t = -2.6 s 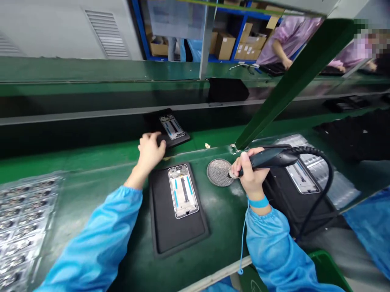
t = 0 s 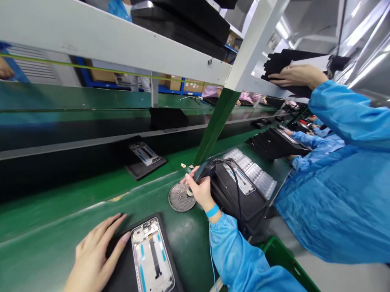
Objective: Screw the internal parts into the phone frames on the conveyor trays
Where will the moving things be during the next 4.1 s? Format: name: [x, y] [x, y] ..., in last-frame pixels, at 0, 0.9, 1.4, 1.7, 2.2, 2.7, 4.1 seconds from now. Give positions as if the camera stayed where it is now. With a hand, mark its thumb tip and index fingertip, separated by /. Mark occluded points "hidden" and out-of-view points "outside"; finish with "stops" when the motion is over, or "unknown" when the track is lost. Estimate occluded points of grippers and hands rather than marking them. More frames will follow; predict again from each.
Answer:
black electric screwdriver: [203, 173] [186, 201] [170, 211] [170, 207] [163, 211] [166, 210] [188, 227]
black foam tray with phone frame: [141, 264] outside outside outside outside outside [140, 272]
left hand: [120, 237]/[127, 220] [149, 251]/[146, 235] [151, 246]/[149, 233] [153, 245]/[152, 231] [155, 244]/[153, 229] [152, 242]/[151, 228] [174, 252]/[176, 251]
right hand: [183, 173]/[190, 177] [160, 209]/[172, 205] [146, 220]/[161, 215] [147, 214]/[163, 209] [137, 221]/[156, 213] [140, 222]/[159, 211] [180, 231]/[189, 227]

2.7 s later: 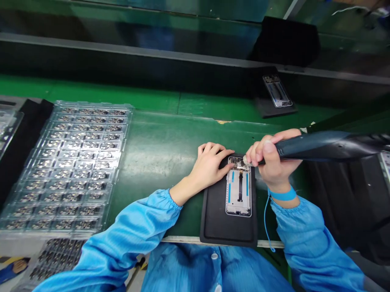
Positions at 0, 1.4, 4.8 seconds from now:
black electric screwdriver: [308, 147] [359, 185] hidden
black foam tray with phone frame: [230, 200] [231, 176] hidden
left hand: [232, 163]/[233, 153] [253, 183]/[251, 183] unknown
right hand: [271, 141]/[280, 144] [365, 184]/[339, 184] unknown

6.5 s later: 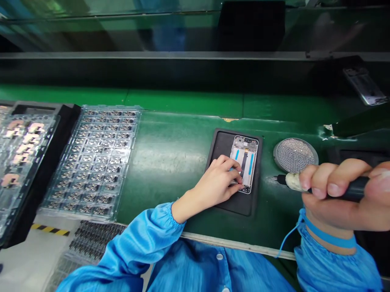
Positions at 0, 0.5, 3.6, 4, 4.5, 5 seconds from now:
black electric screwdriver: [332, 186] [325, 186] hidden outside outside outside
black foam tray with phone frame: [234, 171] [233, 171] [281, 66] stops
black foam tray with phone frame: hidden hidden outside [381, 218] [224, 186] [223, 191]
left hand: [243, 187]/[239, 186] [243, 187]/[238, 180] outside/[350, 197] [340, 213]/[319, 175] [206, 197]/[198, 171] [231, 156]/[232, 140]

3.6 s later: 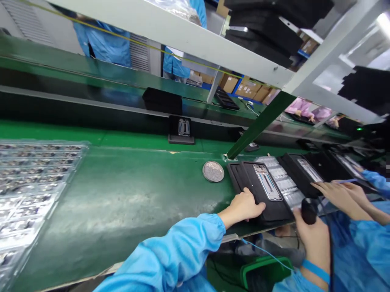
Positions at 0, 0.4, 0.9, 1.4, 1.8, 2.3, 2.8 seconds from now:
black electric screwdriver: hidden [300, 223] [250, 163] [243, 161] [242, 160] [240, 161] [207, 155]
black foam tray with phone frame: [263, 191] [253, 196] [174, 207] [173, 210] [175, 214] [177, 218] [181, 221]
left hand: [265, 208]/[247, 194] [239, 200]/[230, 184] [157, 215]/[150, 202] [178, 180]/[179, 169] [180, 185]/[181, 172] [181, 185]/[183, 175] [183, 186]/[186, 175]

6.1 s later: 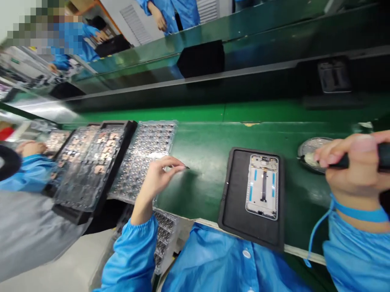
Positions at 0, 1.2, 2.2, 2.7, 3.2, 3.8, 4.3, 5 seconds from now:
black foam tray with phone frame: [253, 199] [255, 192] [255, 190] [256, 190] [255, 190] [255, 190] [257, 169] [259, 164]
small black phone component: [185, 167] [272, 210] [268, 212] [269, 212] [269, 213] [269, 213] [271, 183] [272, 177]
left hand: [186, 166]/[184, 170] [268, 213]/[266, 204] [265, 208]/[262, 210] [267, 212]/[263, 212] [267, 208]/[267, 211] [264, 206]/[260, 192] [262, 178]/[260, 168] [260, 174]/[262, 163]

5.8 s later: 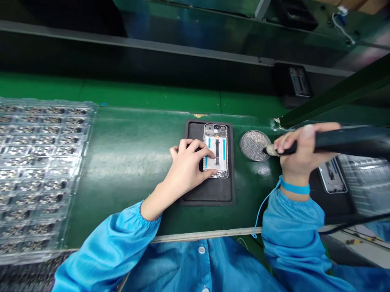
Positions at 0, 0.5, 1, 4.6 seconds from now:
black electric screwdriver: [329, 142] [283, 166] [272, 168] [305, 146]
left hand: [213, 172]/[212, 160] [214, 173]/[215, 159] [216, 172]/[215, 160] [184, 153]/[180, 153]
right hand: [309, 126]/[310, 135] [255, 163]/[257, 162] [248, 168]/[253, 165] [322, 120]/[330, 128]

